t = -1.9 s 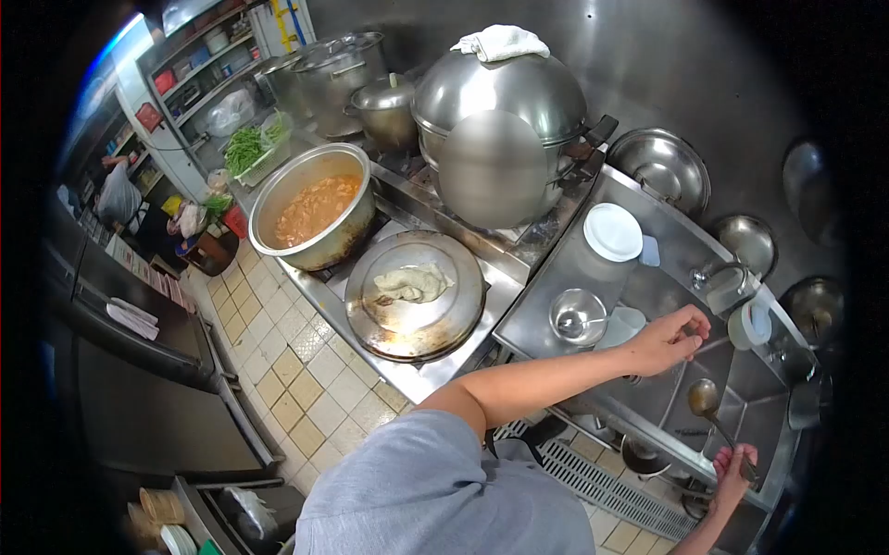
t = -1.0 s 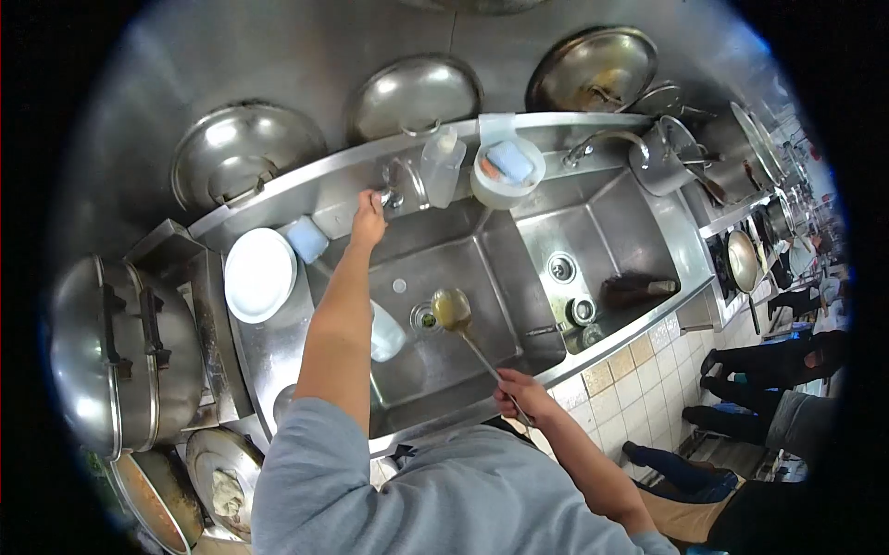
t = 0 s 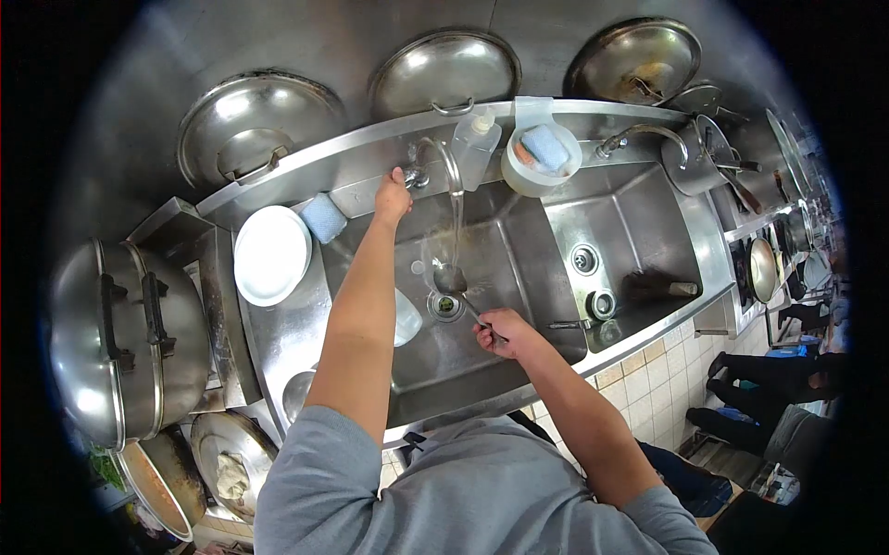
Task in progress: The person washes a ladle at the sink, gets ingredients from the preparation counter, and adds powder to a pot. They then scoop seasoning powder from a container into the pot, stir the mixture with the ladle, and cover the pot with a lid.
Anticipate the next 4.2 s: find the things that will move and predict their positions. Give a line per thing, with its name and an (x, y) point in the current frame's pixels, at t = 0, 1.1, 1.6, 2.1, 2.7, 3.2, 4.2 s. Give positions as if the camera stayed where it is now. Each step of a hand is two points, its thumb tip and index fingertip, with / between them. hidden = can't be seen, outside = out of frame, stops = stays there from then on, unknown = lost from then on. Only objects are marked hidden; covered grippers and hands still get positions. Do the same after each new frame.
long-handled steel ladle: (465, 301) (528, 346) (484, 337) outside outside (146, 521) (134, 476)
left hand: (398, 164)/(402, 177) (401, 181)/(387, 168) (445, 510)/(444, 502) outside/(381, 554) outside outside (196, 553)/(198, 551)
right hand: (479, 316)/(480, 318) (551, 410)/(554, 396) (545, 415)/(541, 401) outside outside (165, 550)/(168, 551) (221, 545)/(224, 544)

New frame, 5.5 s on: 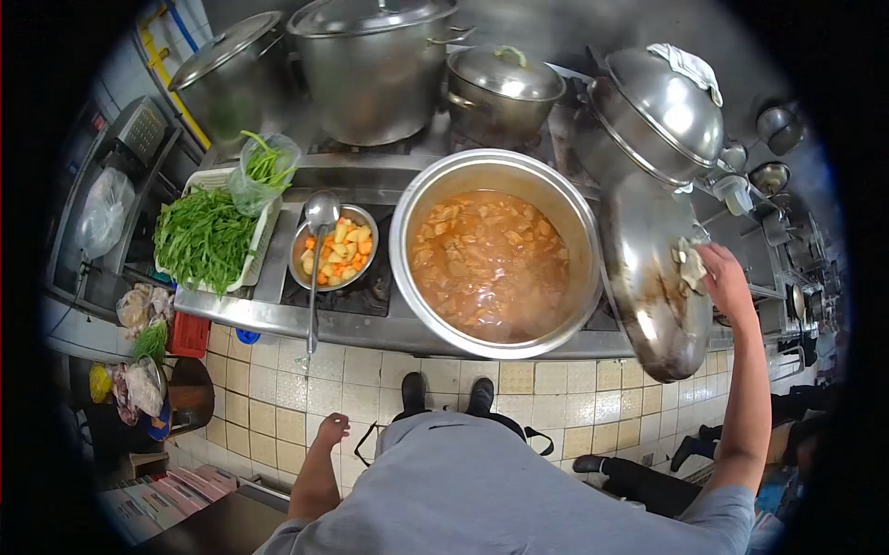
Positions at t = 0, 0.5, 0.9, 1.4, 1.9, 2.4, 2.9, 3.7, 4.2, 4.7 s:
large scorched metal pot lid: (657, 275) (501, 251) (500, 249) (494, 251) (500, 252) stops
crumpled off-white cloth: (689, 265) (512, 231) (510, 233) (505, 227) (522, 231) (522, 231) (522, 231) (522, 231) (522, 231) (508, 229)
left hand: (346, 414)/(346, 415) (320, 415)/(321, 416) (316, 420)/(317, 419) (350, 400)/(349, 401) (427, 314)/(445, 282) (439, 317)/(457, 287) (438, 317)/(452, 289) (393, 406)/(385, 408) (398, 454)/(391, 452) (371, 509)/(372, 510)
right hand: (705, 270)/(696, 247) (516, 227)/(501, 210) (510, 229)/(498, 214) (519, 239)/(510, 205) (501, 332)/(521, 276) (486, 333)/(496, 273) (477, 330)/(495, 273) (519, 491)/(520, 487) (600, 333)/(609, 319) (538, 235)/(544, 228)

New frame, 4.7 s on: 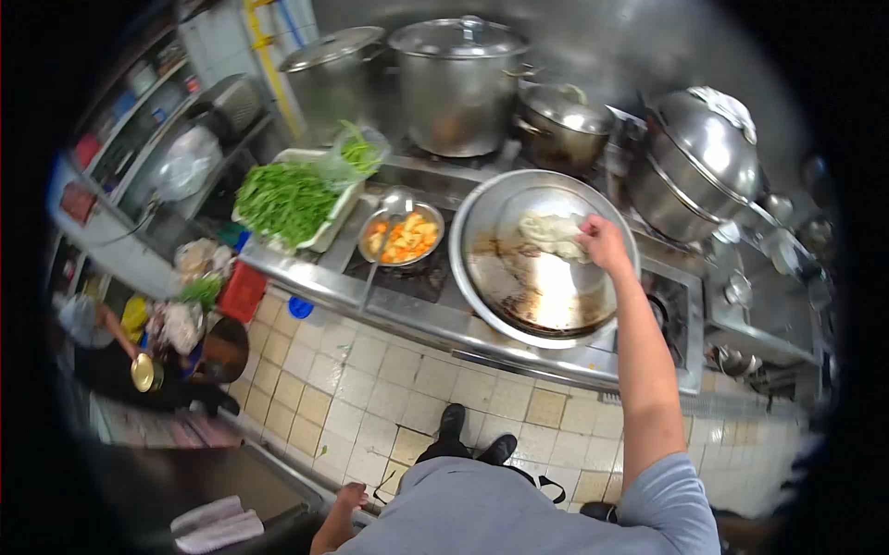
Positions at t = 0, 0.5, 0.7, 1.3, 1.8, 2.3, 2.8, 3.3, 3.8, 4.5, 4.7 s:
left hand: (367, 482)/(368, 485) (452, 407)/(450, 407) (485, 412)/(481, 410) (685, 420)/(679, 416) (786, 356)/(783, 357) (861, 406)/(860, 412) (859, 426)/(857, 433) unknown
right hand: (577, 237)/(584, 231) (687, 400)/(687, 391) (608, 494)/(610, 495) (687, 499)/(683, 497) (723, 491)/(719, 492) (714, 505)/(711, 506) (791, 478)/(788, 479) (781, 490)/(779, 488) (789, 505)/(789, 502) unknown

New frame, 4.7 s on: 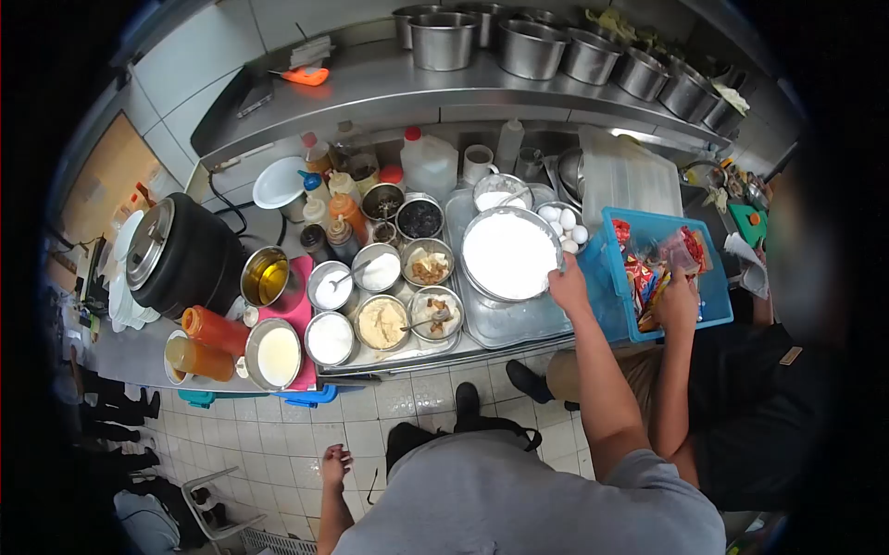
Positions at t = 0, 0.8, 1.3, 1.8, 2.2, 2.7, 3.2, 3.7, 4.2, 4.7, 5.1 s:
steel bowl of white flour: (511, 254) (529, 228) (513, 252) (512, 256) (516, 248) (525, 216) (507, 172) (483, 190) (476, 208) (471, 218) (466, 216)
steel bowl for pale yellow powder: hidden hidden hidden hidden hidden (511, 274) (517, 261) (537, 399) (525, 538) (534, 536) (536, 526)
left hand: (338, 442)/(343, 442) (375, 418)/(380, 424) (461, 248)/(456, 247) (470, 238)/(465, 230) (478, 236)/(467, 224) (481, 207)/(474, 202) (453, 173)/(446, 171) (431, 186)/(434, 182) (432, 203)/(429, 202) (426, 211)/(421, 212) (419, 211)/(412, 210)
right hand: (554, 267)/(561, 250) (576, 247)/(587, 224) (557, 272)/(568, 252) (554, 267)/(563, 263) (558, 258)/(562, 251) (589, 236)/(577, 242) (547, 284)/(540, 289) (542, 437)/(535, 434) (513, 554)/(502, 544) (521, 552)/(508, 544) (526, 539)/(510, 535)

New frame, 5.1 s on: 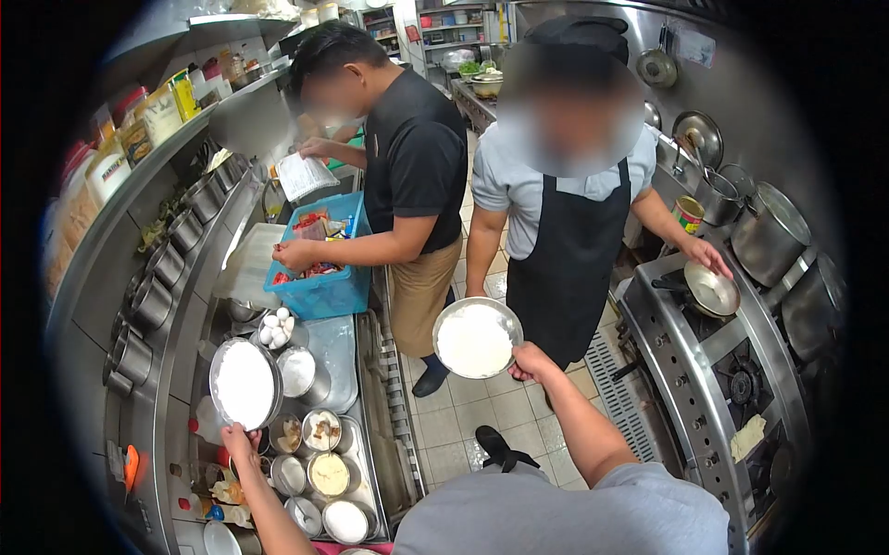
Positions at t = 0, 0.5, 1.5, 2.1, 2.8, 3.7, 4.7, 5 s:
steel bowl of white flour: (244, 384) (247, 386) (273, 362) (286, 361) (285, 358) (285, 358) hidden hidden
steel bowl for pale yellow powder: (478, 337) (466, 351) (430, 391) (417, 390) (397, 364) (547, 243) (522, 125) (509, 94)
left hand: (237, 418)/(236, 423) (239, 419)/(236, 421) (264, 390)/(259, 391) (277, 396)/(265, 397) (231, 399)/(231, 391) (410, 366)/(413, 370) (468, 221)/(469, 224) (462, 192)/(464, 195)
right hand: (513, 347)/(509, 361) (502, 357)/(501, 372) (470, 391)/(472, 402) (452, 388)/(455, 400) (432, 364)/(431, 372) (568, 261)/(563, 268) (536, 133)/(534, 135) (521, 104)/(520, 105)

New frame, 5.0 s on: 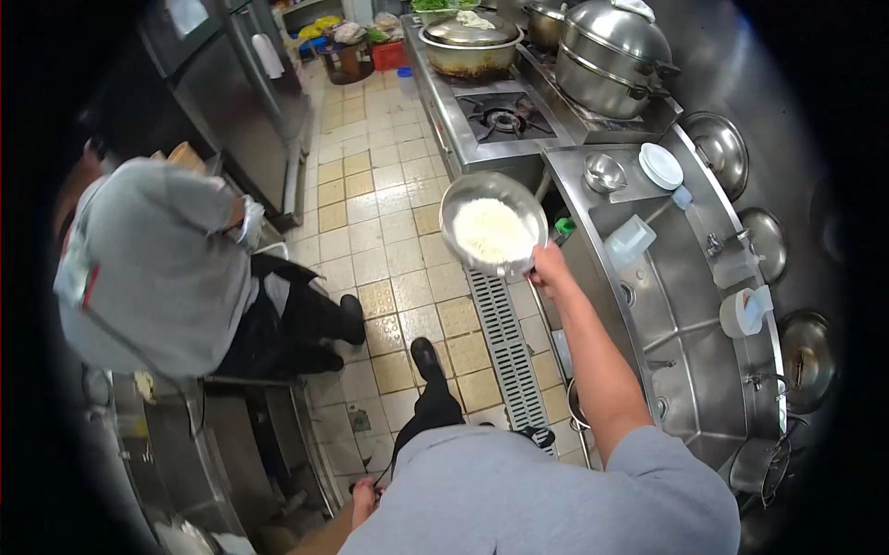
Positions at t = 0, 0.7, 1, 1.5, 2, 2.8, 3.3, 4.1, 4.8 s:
large scorched metal pot lid: (469, 28) (469, 28) (469, 28) (472, 30) outside (379, 16) (416, 8) (469, 38) hidden
crumpled off-white cloth: (474, 19) (474, 19) (474, 19) (478, 15) outside outside outside (474, 23) hidden
steel bowl for pale yellow powder: (493, 223) (499, 88) (506, 70) (512, 35) (484, 12) (488, 12) (498, 24) (463, 132) (540, 246)
left hand: (373, 477)/(376, 477) (394, 70)/(392, 74) (439, 5)/outside (463, 9)/(473, 7) outside outside outside (471, 19)/(478, 16) (535, 40)/(547, 38)
right hand: (527, 245)/(521, 242) (531, 95)/(532, 94) (530, 74)/(531, 74) (518, 33)/(525, 37) (492, 8)/(498, 13) (495, 7)/(506, 8) (495, 25)/(501, 31) (429, 137)/(439, 149) (501, 263)/(509, 271)

